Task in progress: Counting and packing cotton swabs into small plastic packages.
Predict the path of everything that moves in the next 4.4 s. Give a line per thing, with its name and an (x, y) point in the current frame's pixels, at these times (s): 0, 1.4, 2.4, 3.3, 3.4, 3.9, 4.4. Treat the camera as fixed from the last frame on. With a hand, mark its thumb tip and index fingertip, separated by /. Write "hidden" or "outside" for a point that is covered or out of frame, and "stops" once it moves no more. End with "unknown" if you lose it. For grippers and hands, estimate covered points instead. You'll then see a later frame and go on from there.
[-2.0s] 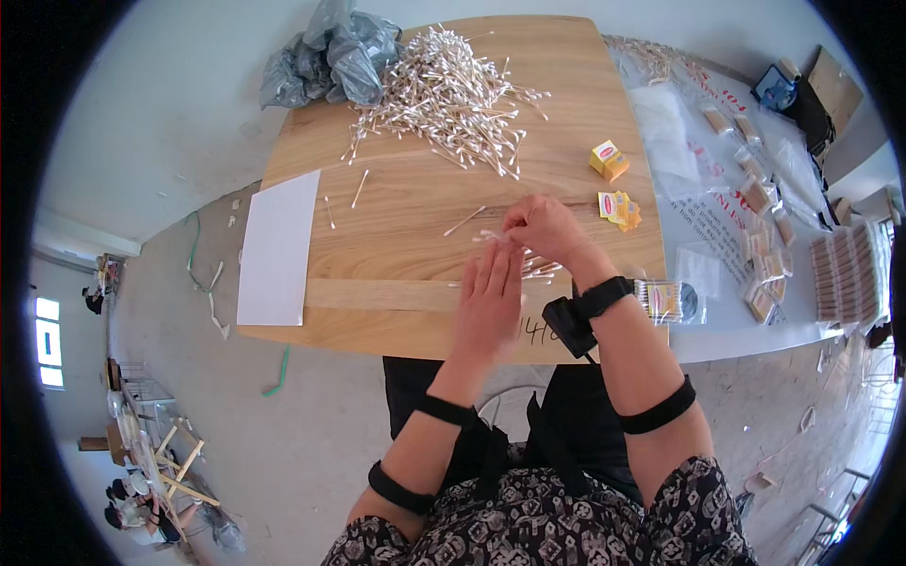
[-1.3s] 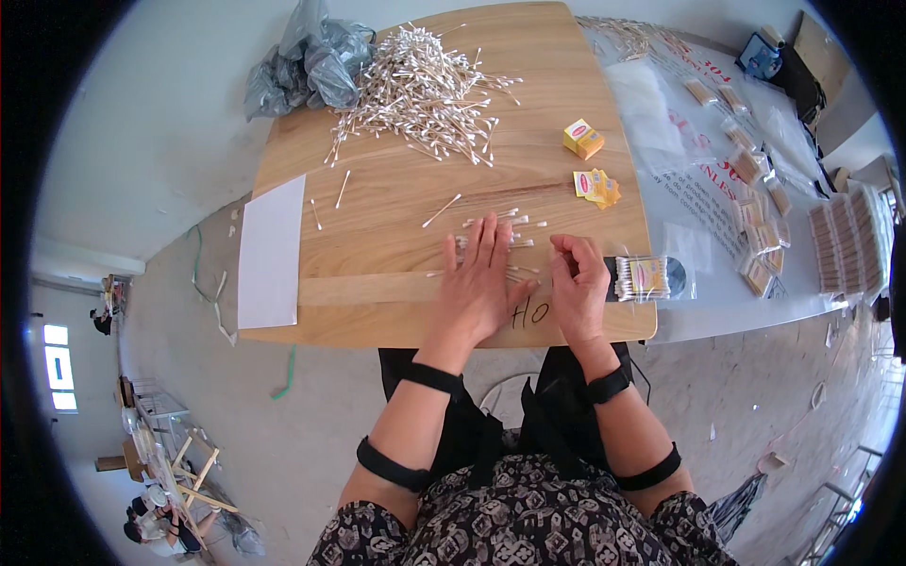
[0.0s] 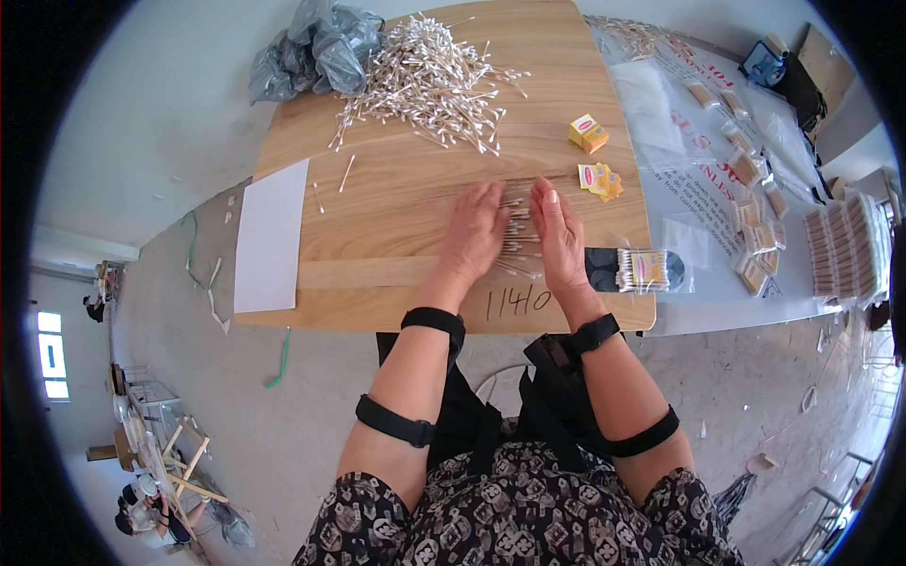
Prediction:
left hand: (499, 206)/(493, 179) (500, 220)/(472, 184) (487, 282)/(477, 232) (508, 283)/(496, 249) (510, 284)/(497, 248) (514, 288)/(497, 244) (512, 291)/(505, 261)
right hand: (550, 192)/(537, 181) (562, 196)/(543, 185) (531, 261)/(530, 252) (526, 265)/(528, 259) (527, 265)/(528, 259) (528, 267)/(530, 257) (532, 254)/(533, 246)

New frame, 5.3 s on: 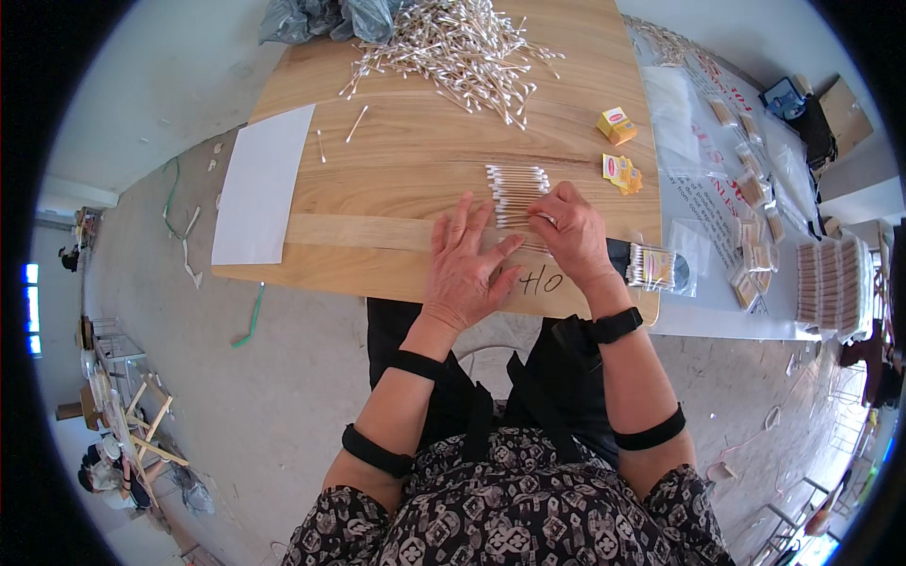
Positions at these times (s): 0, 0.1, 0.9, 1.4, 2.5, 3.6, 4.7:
bunch of cotton swabs: (520, 219) (520, 219) (523, 231) (524, 240) hidden (523, 242) (532, 241)
right hand: (534, 218)/(533, 216) (535, 218)/(536, 215) (537, 220)/(541, 223) (539, 245)/(544, 242) (537, 208)/(537, 203) (533, 197)/(534, 194) (571, 215)/(562, 196)

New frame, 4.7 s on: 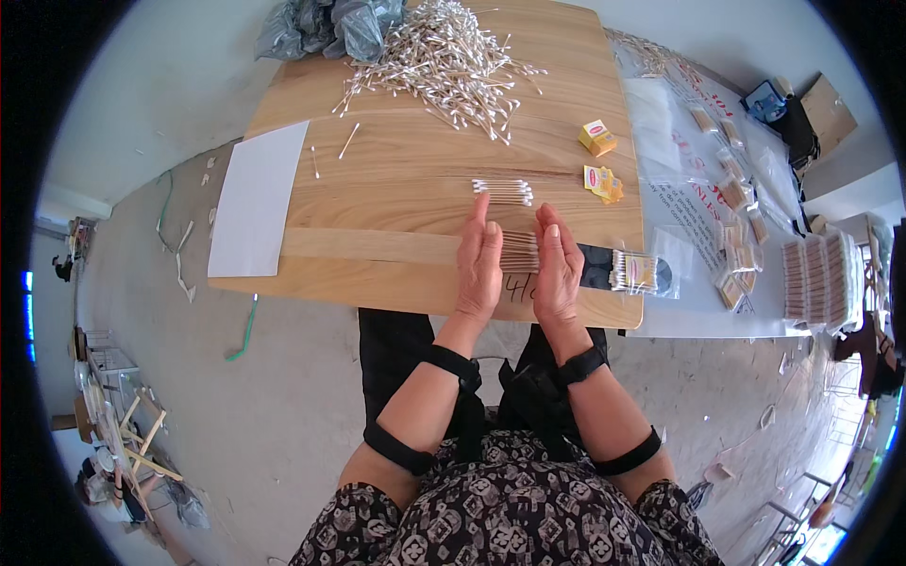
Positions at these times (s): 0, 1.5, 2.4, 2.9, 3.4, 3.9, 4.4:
bunch of cotton swabs: (520, 250) (525, 246) (528, 256) (533, 262) (543, 257) (589, 261) (602, 263)
left hand: (494, 224)/(483, 195) (493, 217)/(488, 193) (534, 285)/(519, 230) (539, 308)/(522, 251) (541, 306)/(534, 247) (589, 307)/(586, 250) (604, 267)/(585, 219)
right hand: (556, 225)/(547, 207) (569, 217)/(557, 200) (516, 307)/(541, 242) (516, 324)/(545, 251) (581, 311)/(617, 251) unknown

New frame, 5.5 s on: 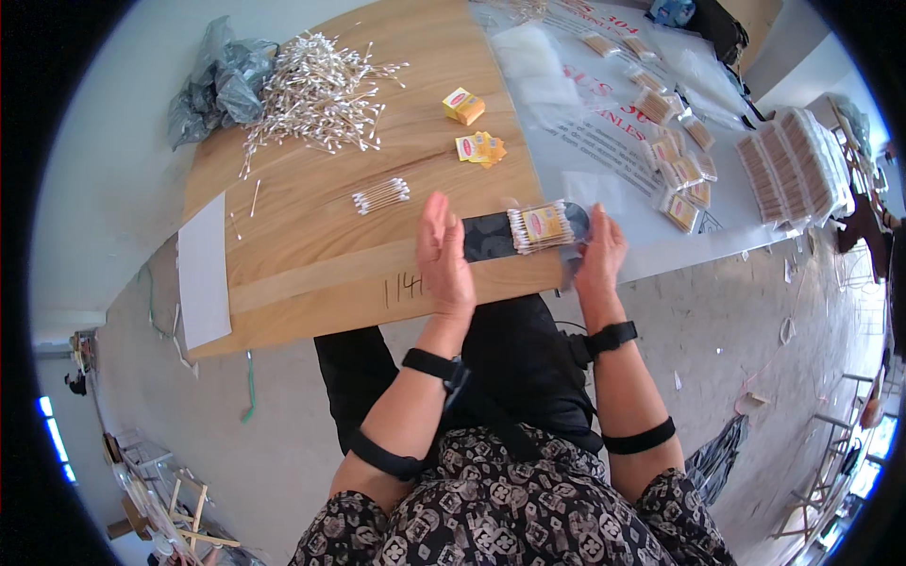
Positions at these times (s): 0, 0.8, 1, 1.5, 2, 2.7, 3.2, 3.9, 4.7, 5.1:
bunch of cotton swabs: (381, 195) (385, 195) (386, 195) (390, 217) (403, 227) (399, 232) stops
left hand: (450, 219)/(435, 194) (404, 265)/(382, 236) (405, 265)/(384, 237) (421, 257)/(394, 220) (427, 258)/(399, 222) (427, 258)/(400, 226) stops
right hand: (595, 208)/(589, 211) (411, 199)/(406, 192) (411, 200)/(409, 193) (418, 220)/(418, 216) (418, 211)/(418, 206) (412, 192)/(411, 187) (414, 205)/(415, 201) (413, 191)/(414, 186) (409, 141)/(415, 141) (411, 168)/(418, 163)

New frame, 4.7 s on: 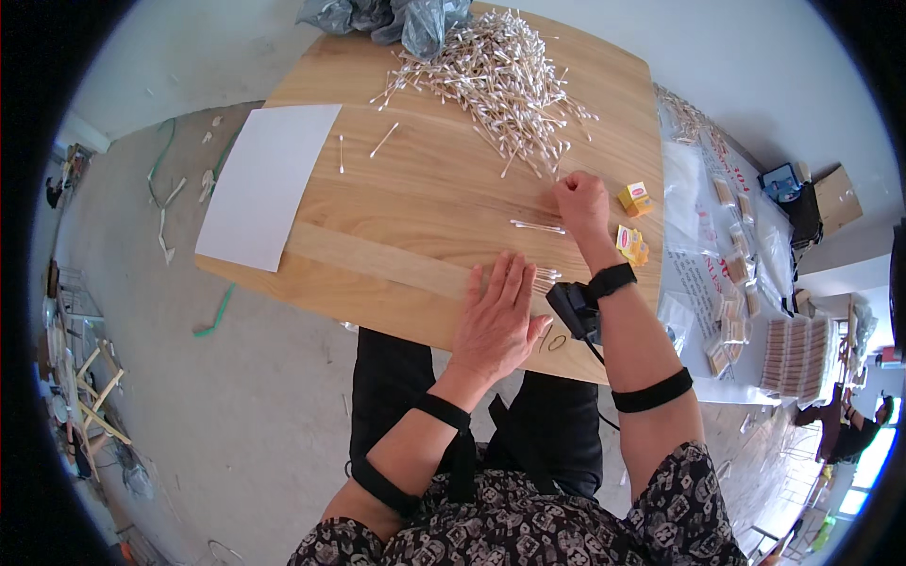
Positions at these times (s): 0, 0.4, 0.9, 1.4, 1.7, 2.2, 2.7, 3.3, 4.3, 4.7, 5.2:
left hand: (545, 318)/(528, 266) (544, 316)/(527, 265) (543, 313)/(526, 263) (543, 313)/(526, 263) (544, 317)/(527, 266) (544, 319)/(528, 266) (544, 316)/(526, 260) (547, 320)/(527, 262) (545, 316)/(527, 260) (545, 315)/(529, 259) (543, 300)/(528, 248)
right hand: (558, 186)/(560, 189) (553, 215)/(558, 213) (553, 222)/(555, 216) (551, 230)/(553, 221) (559, 196)/(563, 202) (571, 185)/(579, 190) (545, 248)/(547, 247) (536, 180)/(545, 178) (588, 215)/(591, 215) (544, 249)/(546, 245) (582, 259)/(576, 255)

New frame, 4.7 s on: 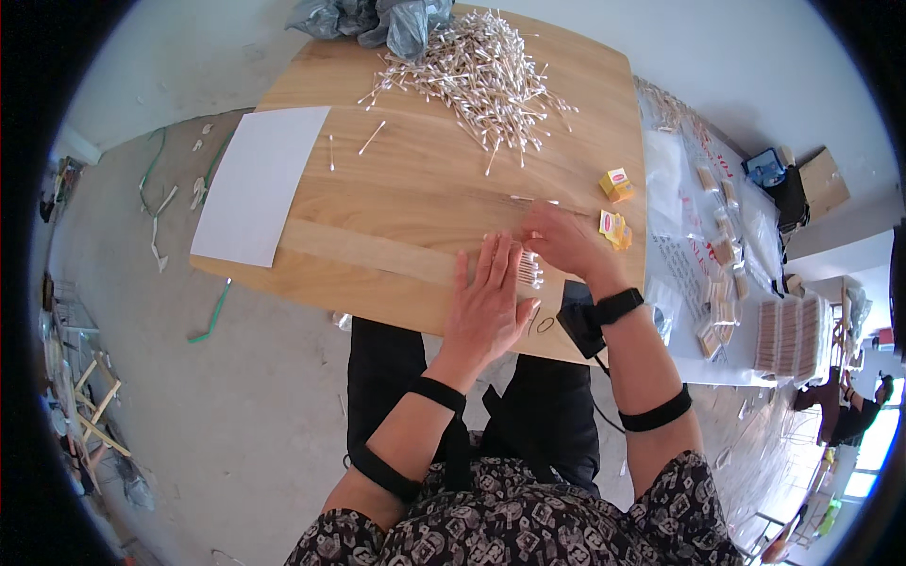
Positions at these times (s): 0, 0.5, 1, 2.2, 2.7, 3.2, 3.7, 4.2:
bunch of cotton swabs: (522, 267) (521, 263) (517, 283) (520, 294) (524, 294) (568, 301) (598, 303) (603, 306)
left hand: (532, 300)/(513, 246) (529, 287)/(512, 236) (492, 247)/(488, 223) (523, 320)/(518, 269) (520, 339)/(517, 283) (556, 348)/(561, 294) (588, 350)/(600, 299) (607, 293)/(594, 256)
right hand: (528, 237)/(529, 233) (565, 245)/(560, 242) (567, 258)/(558, 239) (502, 342)/(535, 281) (511, 336)/(538, 280) (612, 319)/(641, 287) (608, 320)/(633, 290) (653, 297)/(638, 290)

